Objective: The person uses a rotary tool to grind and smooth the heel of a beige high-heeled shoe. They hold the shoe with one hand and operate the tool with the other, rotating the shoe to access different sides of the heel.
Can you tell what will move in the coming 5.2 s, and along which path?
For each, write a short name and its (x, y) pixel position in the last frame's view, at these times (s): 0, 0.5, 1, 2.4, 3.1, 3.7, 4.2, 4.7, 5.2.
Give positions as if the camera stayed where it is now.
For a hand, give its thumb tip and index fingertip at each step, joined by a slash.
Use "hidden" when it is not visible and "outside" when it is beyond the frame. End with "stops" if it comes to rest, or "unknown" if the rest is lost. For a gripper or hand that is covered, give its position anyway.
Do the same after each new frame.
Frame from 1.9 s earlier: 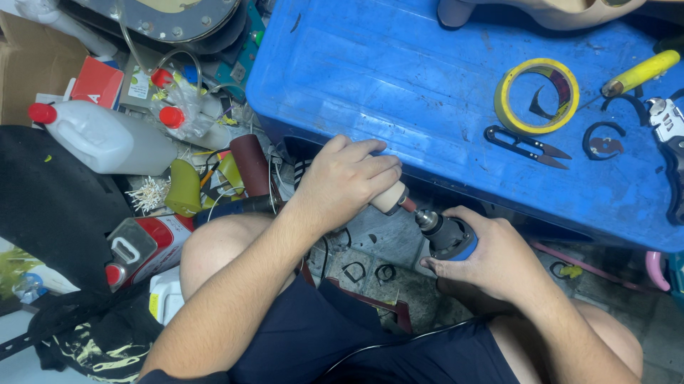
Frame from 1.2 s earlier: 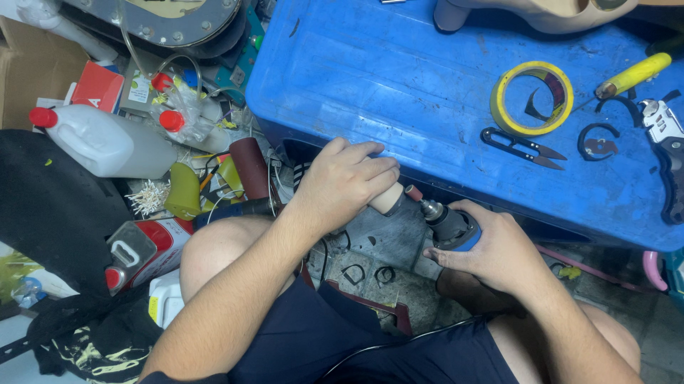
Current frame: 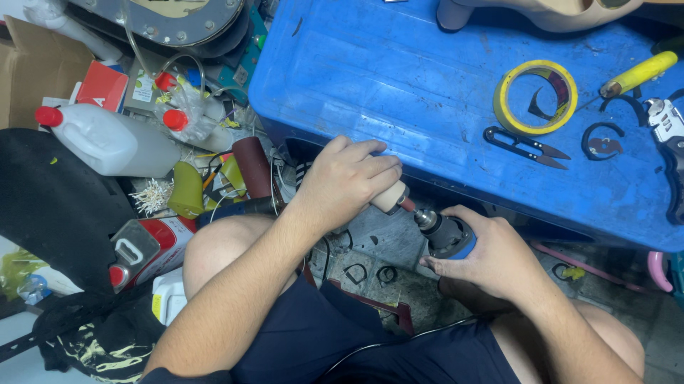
beige high-heeled shoe: (389, 195) (389, 196) (389, 197) (389, 196) (388, 197) (388, 198) (391, 196) (421, 186) (412, 199)
blue and black rotary tool: (449, 236) (452, 232) (452, 231) (450, 237) (456, 230) (451, 234) (467, 233) (494, 242) (475, 243)
left hand: (385, 182)/(397, 168) (385, 182)/(397, 169) (385, 183)/(398, 169) (384, 185)/(396, 169) (382, 184)/(396, 170) (382, 185)/(397, 171) (379, 189)/(397, 173) (409, 170)/(415, 165) (400, 181)/(410, 177)
right hand: (423, 266)/(437, 217) (425, 262)/(440, 214) (425, 260)/(441, 214) (422, 266)/(439, 217) (426, 257)/(447, 216) (423, 263)/(439, 215) (438, 261)/(453, 217) (466, 269)/(475, 230) (449, 270)/(459, 233)

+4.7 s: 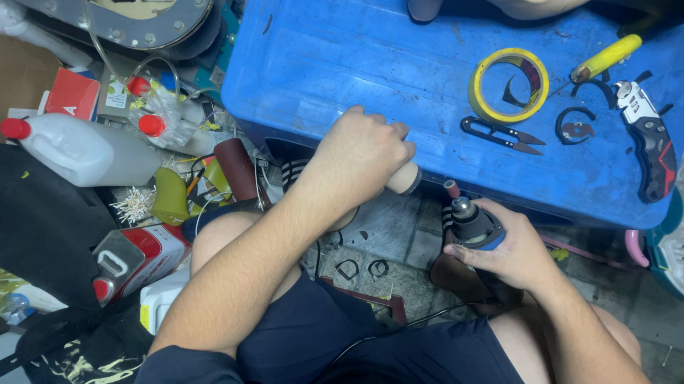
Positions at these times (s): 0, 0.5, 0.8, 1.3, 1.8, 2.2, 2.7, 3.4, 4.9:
beige high-heeled shoe: (402, 178) (394, 191) stops
blue and black rotary tool: (476, 228) (458, 230) (453, 226) (453, 224) (450, 228) (452, 224) (451, 228) (449, 232) (452, 226)
left hand: (389, 162)/(394, 158) (380, 174)/(390, 170) stops
right hand: (451, 257)/(457, 218) (434, 258)/(442, 221) (427, 255)/(438, 215) (427, 252)/(438, 212) (426, 259)/(434, 215) (428, 255)/(437, 211) (426, 257)/(437, 213) (427, 259)/(436, 216) (424, 254)/(441, 213)

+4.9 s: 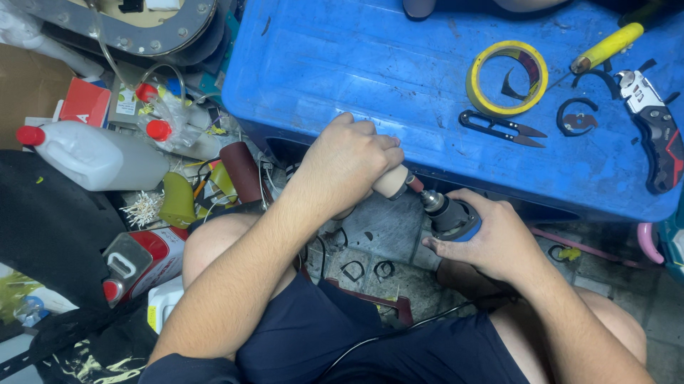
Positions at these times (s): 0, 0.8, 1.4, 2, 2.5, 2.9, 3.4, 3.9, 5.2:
beige high-heeled shoe: (390, 181) (391, 181) (390, 181) (391, 181) (391, 181) (390, 181) (391, 180) (390, 180) (395, 164)
blue and black rotary tool: (453, 219) (459, 212) (453, 220) (452, 223) (452, 222) (454, 218) (451, 220) (452, 222) (534, 332)
left hand: (379, 170)/(389, 161) (379, 167)/(388, 159) (380, 168)/(388, 159) (380, 169)/(389, 160) (380, 167)/(389, 159) (378, 171)/(387, 162) (377, 172)/(388, 162) (378, 170)/(389, 160) (393, 177)/(410, 136)
right hand: (424, 248)/(442, 207) (429, 241)/(448, 199) (425, 248)/(442, 206) (427, 252)/(440, 207) (427, 251)/(442, 206) (427, 246)/(444, 204) (426, 250)/(440, 204) (423, 249)/(440, 207) (565, 332)/(563, 287)

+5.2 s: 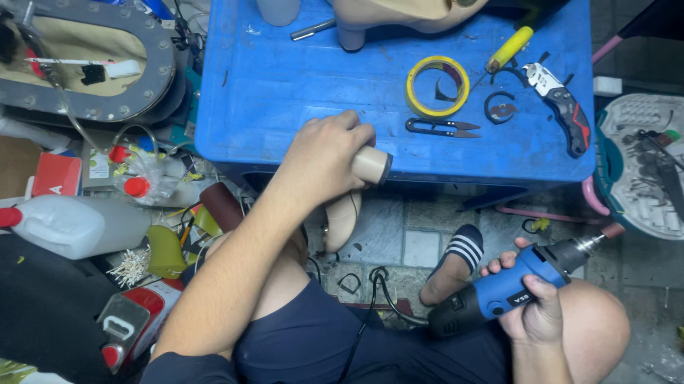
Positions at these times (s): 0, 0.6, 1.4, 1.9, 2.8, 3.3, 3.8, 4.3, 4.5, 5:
beige high-heeled shoe: (361, 171) (374, 142) (371, 151) stops
blue and black rotary tool: (508, 288) (508, 266) (450, 202) (441, 199) (437, 201) stops
left hand: (362, 182)/(368, 147) (399, 153)/(348, 112) (367, 164)/(384, 128) (363, 170)/(379, 135) stops
right hand: (529, 280)/(522, 246) (518, 257)/(513, 225) (422, 221)/(431, 196) (420, 222)/(424, 189) (417, 225)/(421, 190) (416, 229)/(418, 193) (414, 227)/(417, 190) stops

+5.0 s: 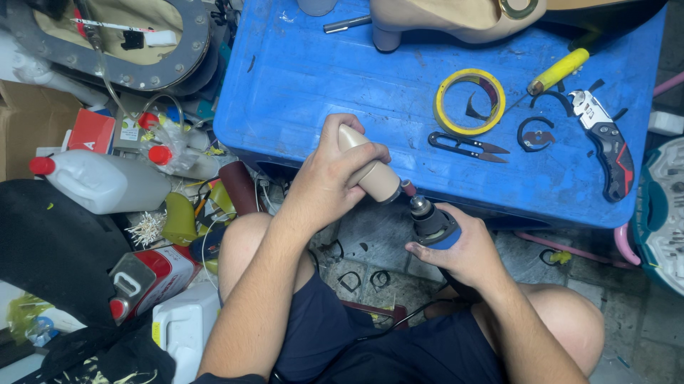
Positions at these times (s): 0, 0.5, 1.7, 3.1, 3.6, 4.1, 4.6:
beige high-heeled shoe: (372, 175) (370, 174) (369, 174) (369, 174) (368, 174) (378, 161) (380, 159)
left hand: (368, 187)/(384, 157) (365, 188)/(381, 157) (365, 187)/(381, 156) (365, 187)/(381, 156) (365, 187)/(380, 154) (368, 172)/(392, 144) (370, 164)/(392, 140)

